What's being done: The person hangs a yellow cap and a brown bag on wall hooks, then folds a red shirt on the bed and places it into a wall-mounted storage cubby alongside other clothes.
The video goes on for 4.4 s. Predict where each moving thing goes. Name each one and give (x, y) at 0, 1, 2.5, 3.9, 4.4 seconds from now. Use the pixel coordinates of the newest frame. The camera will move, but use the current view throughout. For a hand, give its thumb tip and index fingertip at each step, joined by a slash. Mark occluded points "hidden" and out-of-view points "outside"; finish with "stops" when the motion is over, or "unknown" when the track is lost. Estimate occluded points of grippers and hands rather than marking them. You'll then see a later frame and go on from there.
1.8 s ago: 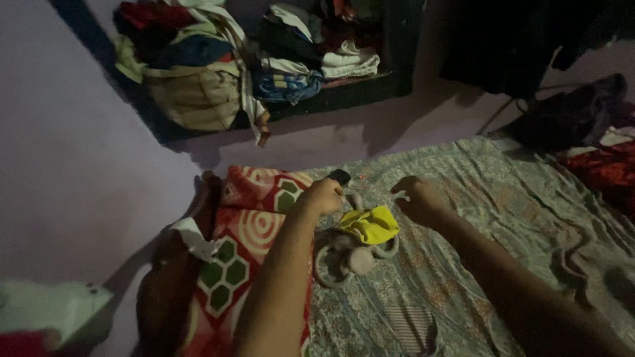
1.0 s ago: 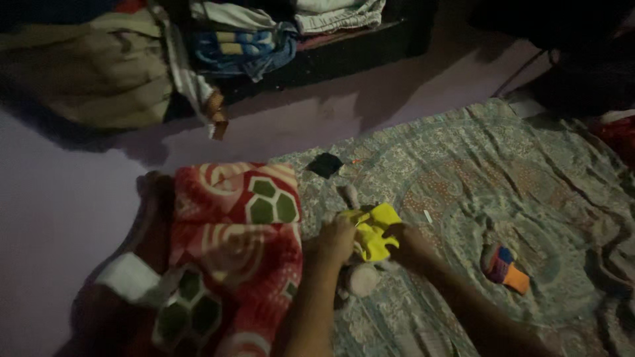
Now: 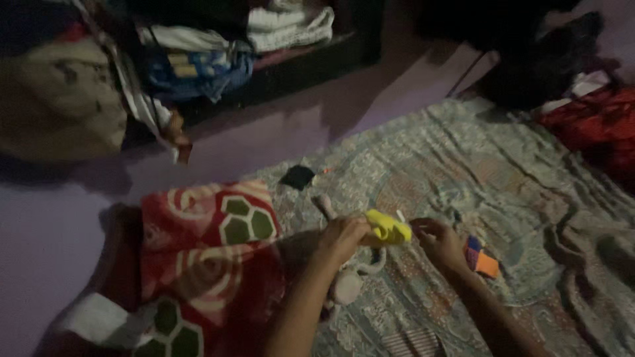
yellow cap: (385, 229) (426, 285) outside outside outside
left hand: (364, 233)/(365, 232) (403, 264)/(412, 261) outside unknown
right hand: (419, 232)/(413, 223) (458, 286)/(454, 264) outside unknown

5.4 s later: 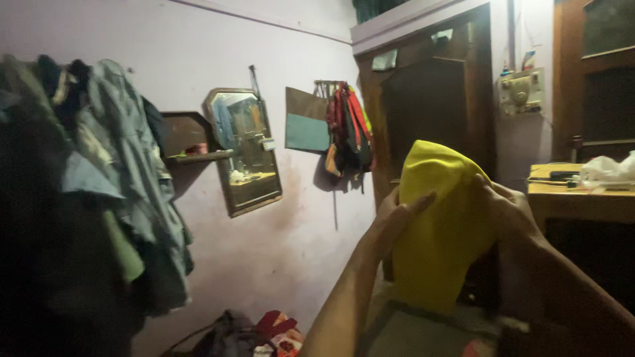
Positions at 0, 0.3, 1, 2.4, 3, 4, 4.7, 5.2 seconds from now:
yellow cap: (442, 220) (467, 207) (489, 178) (439, 170) (409, 140) (353, 119) (340, 129) (321, 121)
left hand: (432, 192)/(426, 188) (453, 181)/(450, 186) (470, 153)/(474, 157) (423, 152)/(421, 150) (398, 122)/(387, 121) (338, 108)/(334, 97) (327, 118)/(325, 109) (305, 111)/(303, 102)
right hand: (481, 179)/(467, 183) (504, 167)/(487, 172) (518, 144)/(506, 151) (450, 145)/(441, 154) (424, 113)/(414, 121) (365, 95)/(358, 100) (348, 108)/(344, 110) (328, 101)/(327, 105)

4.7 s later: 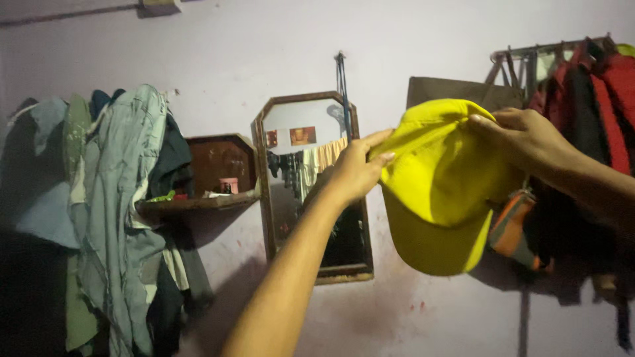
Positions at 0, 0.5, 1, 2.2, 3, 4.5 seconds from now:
yellow cap: (442, 183) (414, 155) (405, 154) (380, 143) (375, 141) (362, 74)
left hand: (393, 154)/(393, 131) (372, 134)/(372, 114) (368, 138)/(369, 122) (357, 126)/(355, 108) (349, 114)/(347, 91) (327, 52)/(323, 39)
right hand: (475, 121)/(474, 126) (434, 104)/(441, 112) (414, 114)/(422, 119) (383, 110)/(387, 104) (398, 109)/(396, 105) (380, 29)/(375, 28)

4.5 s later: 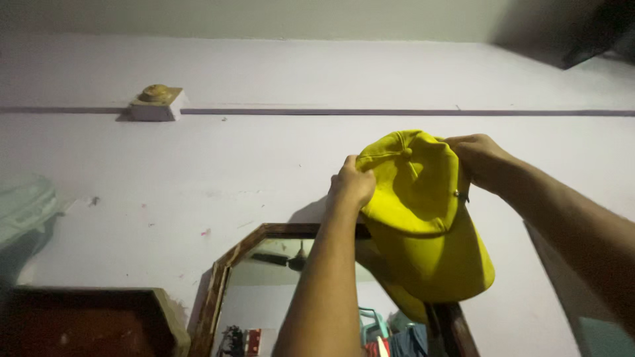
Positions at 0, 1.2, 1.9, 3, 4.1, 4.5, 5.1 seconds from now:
yellow cap: (422, 213) (413, 246) (413, 249) (413, 237) (406, 223) (415, 180) (415, 180)
left hand: (370, 175)/(359, 160) (376, 226)/(379, 200) (367, 221)/(356, 195) (388, 210)/(384, 191) (351, 247)/(370, 201) (332, 258)/(365, 210) (483, 184)/(494, 113)
right hand: (444, 154)/(432, 155) (442, 226)/(433, 222) (427, 187)/(426, 186) (400, 201)/(394, 164) (433, 225)/(420, 170) (458, 227)/(429, 176) outside

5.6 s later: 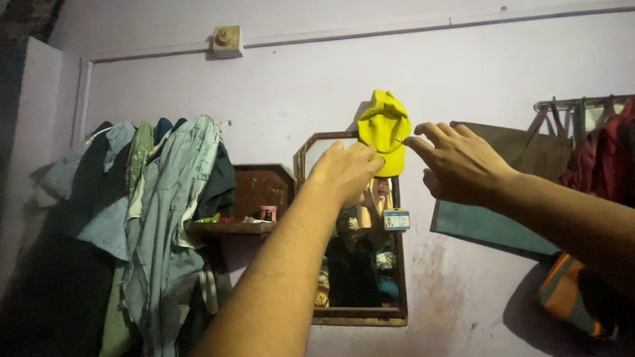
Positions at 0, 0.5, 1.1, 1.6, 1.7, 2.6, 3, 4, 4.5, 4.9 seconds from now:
left hand: (361, 193)/(372, 168) (337, 215)/(350, 198) (352, 316)/(382, 268) outside outside outside outside outside outside outside
right hand: (430, 173)/(409, 139) (424, 198)/(391, 162) outside/(423, 268) unknown

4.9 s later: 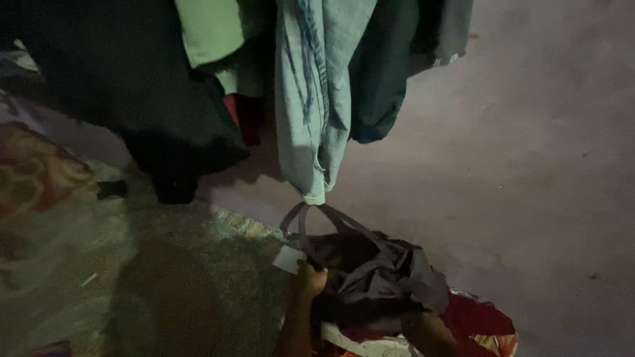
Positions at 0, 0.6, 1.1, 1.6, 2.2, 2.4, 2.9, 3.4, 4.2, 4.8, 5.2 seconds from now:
dark brown handbag: (377, 278) (370, 287) (356, 282) (360, 265) (395, 267) (409, 268) (586, 239) hidden hidden hidden hidden
left hand: (326, 266)/(297, 256) (353, 253)/(345, 256) (322, 247)/(310, 256) (310, 220)/(304, 228) (341, 227)/(346, 243) (367, 211)/(375, 238) (559, 153)/(537, 200) unknown
right hand: (409, 326)/(410, 322) (410, 320)/(402, 320) (393, 250)/(384, 234) (381, 233)/(378, 210) (409, 220)/(405, 212) (435, 222)/(433, 216) outside/(619, 184) unknown

